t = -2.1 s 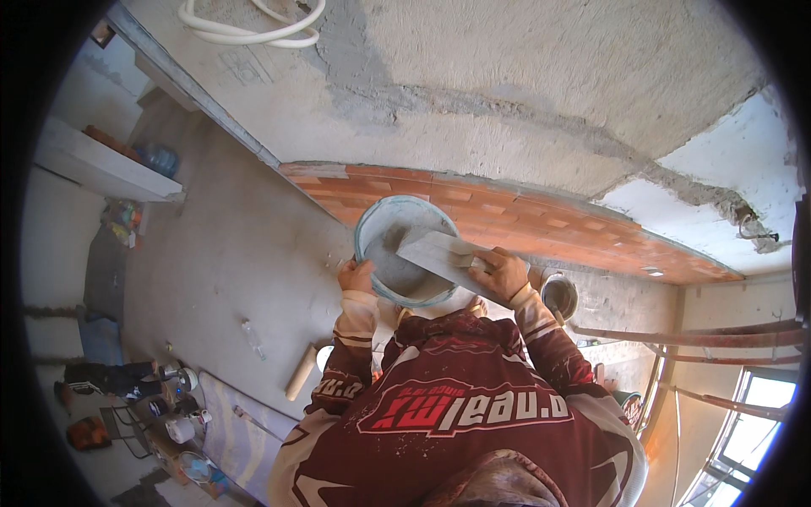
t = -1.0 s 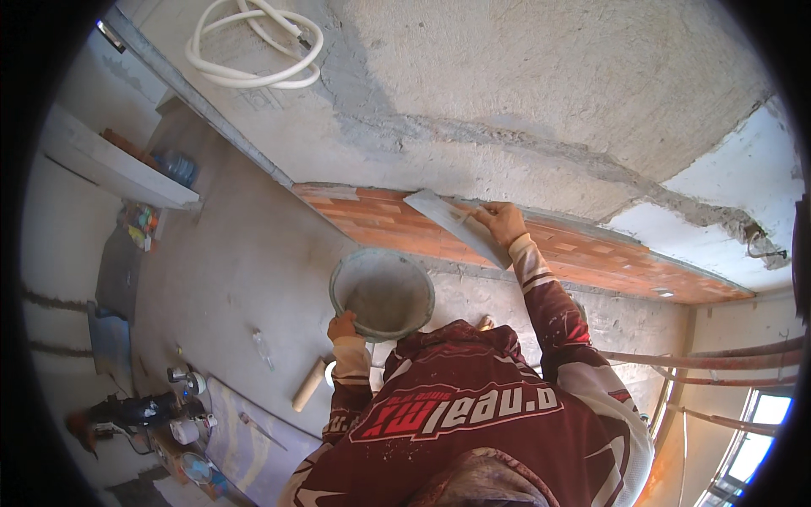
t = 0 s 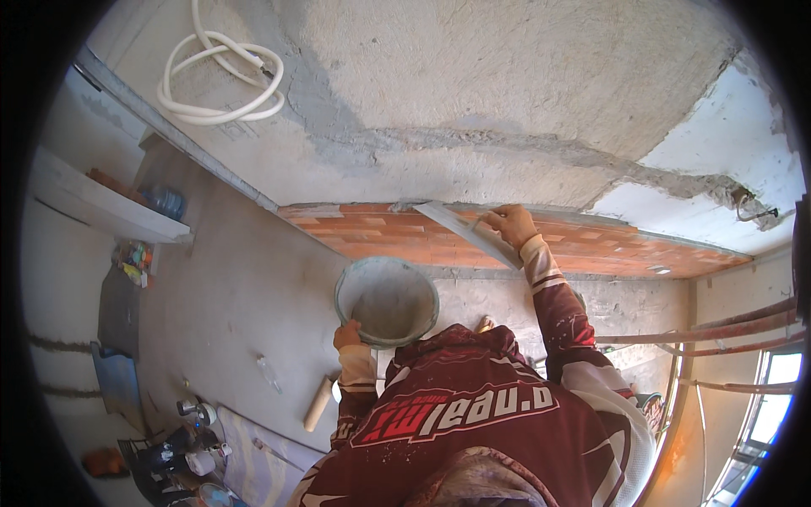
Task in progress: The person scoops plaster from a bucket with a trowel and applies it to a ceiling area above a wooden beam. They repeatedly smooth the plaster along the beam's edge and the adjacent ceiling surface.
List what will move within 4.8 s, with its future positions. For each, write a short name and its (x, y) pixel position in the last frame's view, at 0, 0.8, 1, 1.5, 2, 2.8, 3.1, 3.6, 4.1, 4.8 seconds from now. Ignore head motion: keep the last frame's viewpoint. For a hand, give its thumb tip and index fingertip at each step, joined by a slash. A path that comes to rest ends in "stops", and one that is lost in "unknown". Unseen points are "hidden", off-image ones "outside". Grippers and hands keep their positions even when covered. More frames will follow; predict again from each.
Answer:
flat steel plastering trowel: (469, 233) (479, 237) (478, 237) (409, 245) (466, 243) (417, 244) (451, 243) (492, 238) (499, 226) (459, 231)
left hand: (355, 321)/(352, 323) (353, 324)/(354, 331) (350, 325)/(353, 331) (348, 332)/(348, 336) (350, 333)/(350, 335) (348, 326)/(351, 327) (349, 331)/(350, 330) (357, 325)/(359, 326) (362, 331)/(364, 335) (361, 339)/(363, 342)
right hand: (486, 216)/(489, 215) (500, 219)/(502, 222) (498, 223)/(501, 223) (426, 237)/(436, 230) (488, 233)/(493, 230) (434, 235)/(440, 231) (472, 237)/(479, 231) (514, 233)/(518, 223) (520, 225)/(526, 213) (480, 224)/(486, 211)

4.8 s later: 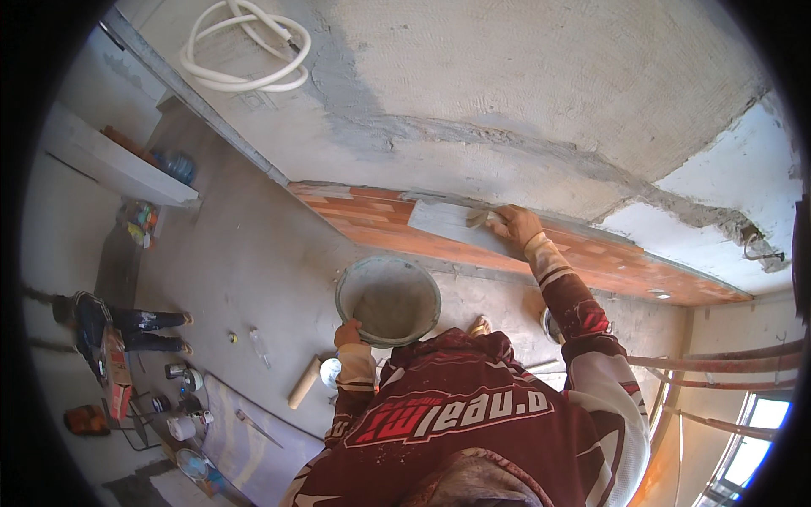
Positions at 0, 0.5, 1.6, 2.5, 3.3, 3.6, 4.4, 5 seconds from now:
round teal plaster basin: (388, 300) (378, 303) (394, 290) (390, 282) (369, 306) (379, 300) stops
flat steel plastering trowel: (468, 227) (462, 221) (418, 281) (436, 236) (427, 215) (439, 217) (460, 222) (450, 229)
left hand: (355, 322)/(357, 325) (355, 330)/(349, 325) (368, 296)/(363, 307) (355, 302)/(353, 302) (342, 328)/(341, 332) (348, 319)/(347, 322) stops
right hand: (489, 223)/(497, 211) (482, 205)/(492, 205) (442, 281)/(447, 266) (454, 234)/(465, 225) (443, 197)/(454, 206) (458, 200)/(467, 210) (482, 205)/(489, 215) (474, 215)/(481, 219)

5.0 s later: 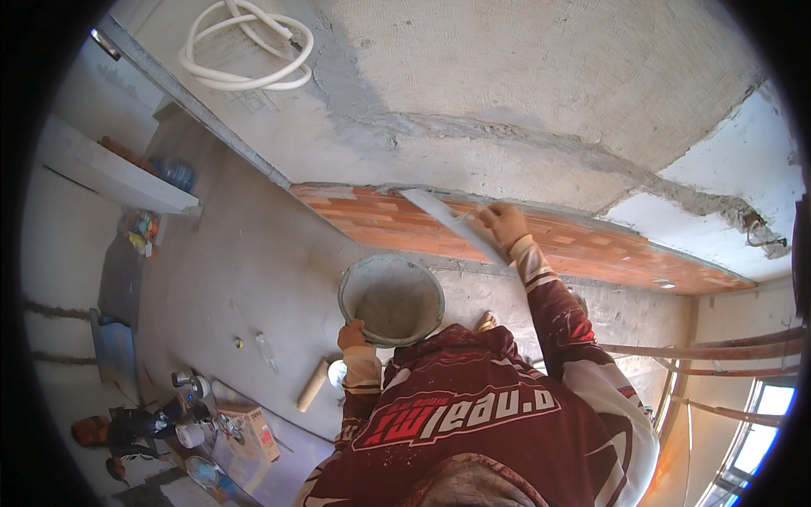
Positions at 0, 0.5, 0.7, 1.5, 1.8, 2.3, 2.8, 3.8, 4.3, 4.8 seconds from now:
round teal plaster basin: (392, 300) (382, 306) (379, 308) (393, 301) (387, 301) (386, 306) (395, 300) (298, 304) stops
flat steel plastering trowel: (455, 226) (400, 225) (415, 225) (428, 231) (395, 226) (468, 224) (476, 230) (317, 219) (326, 222) (340, 225)
left hand: (360, 320)/(359, 323) (351, 330)/(352, 328) (350, 333)/(351, 330) (360, 321)/(363, 323) (356, 326)/(354, 324) (354, 323)/(357, 328) (363, 329)/(359, 329) (276, 326)/(276, 327) (273, 319)/(276, 322) (266, 316)/(271, 320)
right hand: (479, 211)/(486, 214) (415, 212)/(426, 213) (434, 213)/(444, 213) (449, 219)/(457, 219) (410, 212)/(420, 213) (492, 209)/(500, 210) (497, 214)/(503, 214) (321, 213)/(334, 205) (334, 216)/(349, 214) (355, 220)/(369, 219)

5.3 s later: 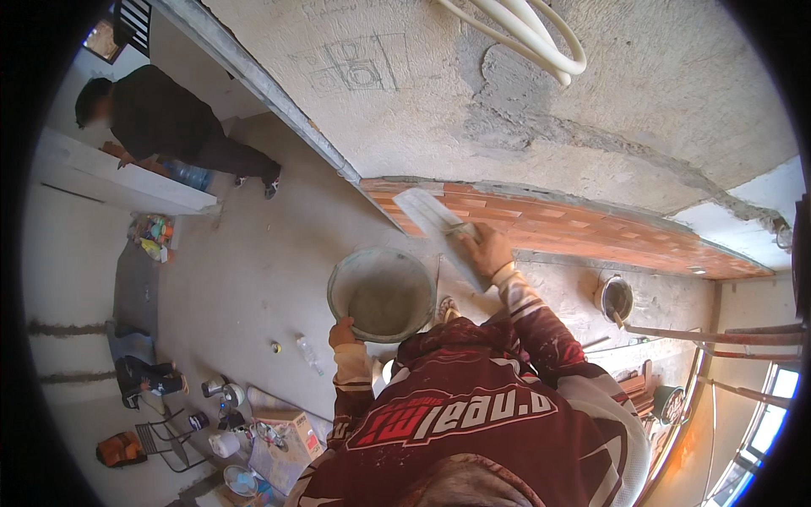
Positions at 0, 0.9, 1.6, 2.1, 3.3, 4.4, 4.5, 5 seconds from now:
round teal plaster basin: (381, 295) (373, 305) (403, 290) (433, 283) (474, 296) (538, 321) (544, 318) (571, 303)
flat steel plastering trowel: (442, 237) (421, 221) (470, 225) (495, 236) (620, 336) (598, 328) (602, 323) (632, 315)
left hand: (348, 317)/(350, 320) (338, 327)/(340, 328) (374, 319)/(368, 317) (396, 305)/(397, 309) (442, 293)/(436, 290) (525, 330)/(519, 321) (532, 328)/(525, 320) (546, 308)/(539, 295)
right hand: (462, 236)/(473, 228) (445, 218)/(446, 228) (497, 220)/(495, 225) (518, 237)/(519, 225) (624, 354)/(620, 353) (602, 335)/(596, 331) (608, 332)/(600, 330) (646, 332)/(647, 324)

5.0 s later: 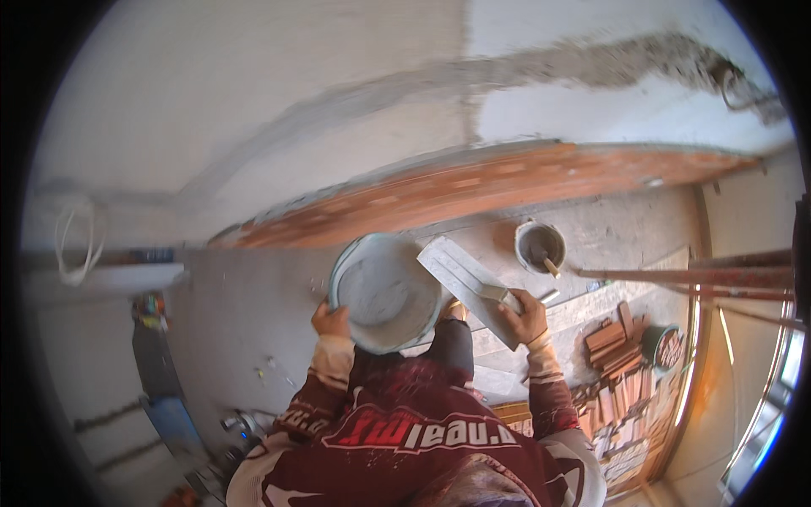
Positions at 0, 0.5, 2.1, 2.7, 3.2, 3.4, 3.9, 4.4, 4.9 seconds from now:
round teal plaster basin: (387, 293) (334, 293) (267, 303) (274, 305) (269, 309) (270, 310) (275, 308) (270, 307) (263, 301)
flat steel plastering trowel: (473, 289) (359, 285) (257, 243) (266, 243) (251, 256) (247, 261) (270, 242) (294, 262) (275, 286)
left hand: (343, 309)/(339, 295) (304, 311)/(291, 294) (255, 334)/(255, 335) (261, 337)/(261, 338) (255, 339)/(256, 341) (257, 341)/(258, 343) (262, 340)/(263, 341) (256, 335)/(256, 334) (252, 326)/(244, 318)
right hand: (501, 307)/(510, 292) (364, 279)/(367, 259) (260, 227)/(274, 221) (266, 221)/(282, 221) (255, 243)/(268, 234) (249, 247)/(263, 237) (276, 225)/(288, 222) (299, 241)/(311, 241) (267, 278)/(277, 263)

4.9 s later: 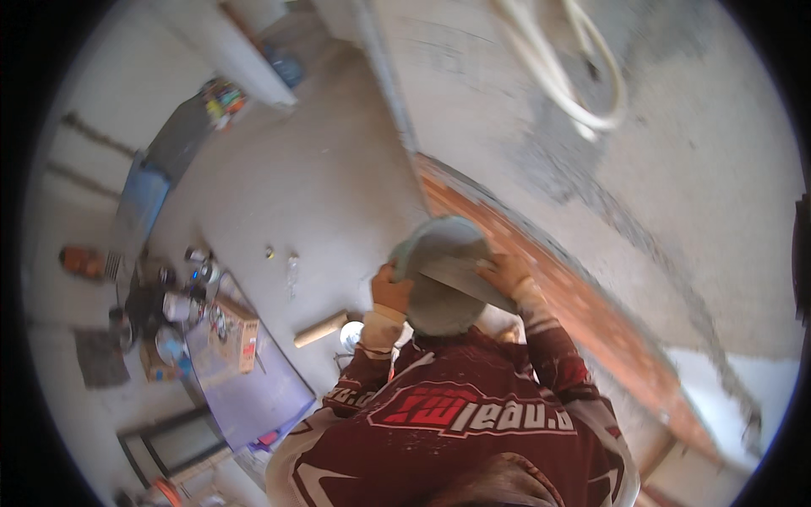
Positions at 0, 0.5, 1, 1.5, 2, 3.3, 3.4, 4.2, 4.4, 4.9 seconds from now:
round teal plaster basin: (442, 275) (442, 276) (443, 276) (443, 269) (435, 272) (419, 282) (417, 283) (415, 286) stops
flat steel plastering trowel: (471, 280) (470, 279) (470, 285) (487, 269) (499, 236) (528, 229) (529, 231) (512, 242) (505, 242) (499, 239)
left hand: (406, 281)/(399, 261) (414, 273)/(407, 274) (417, 269)/(409, 259) (404, 275)/(402, 262) (398, 282)/(396, 274) (391, 293)/(383, 281) (392, 295)/(385, 286) (380, 300)/(376, 300) (376, 302)/(372, 302) (374, 305)/(369, 300)
right hand: (478, 270)/(489, 262) (490, 277)/(496, 263) (493, 288)/(498, 272) (509, 279)/(518, 266) (523, 232)/(533, 231) (550, 222)/(553, 237) (552, 223)/(554, 239) (541, 238)/(541, 244) (533, 237)/(535, 241) (529, 238)/(526, 243)

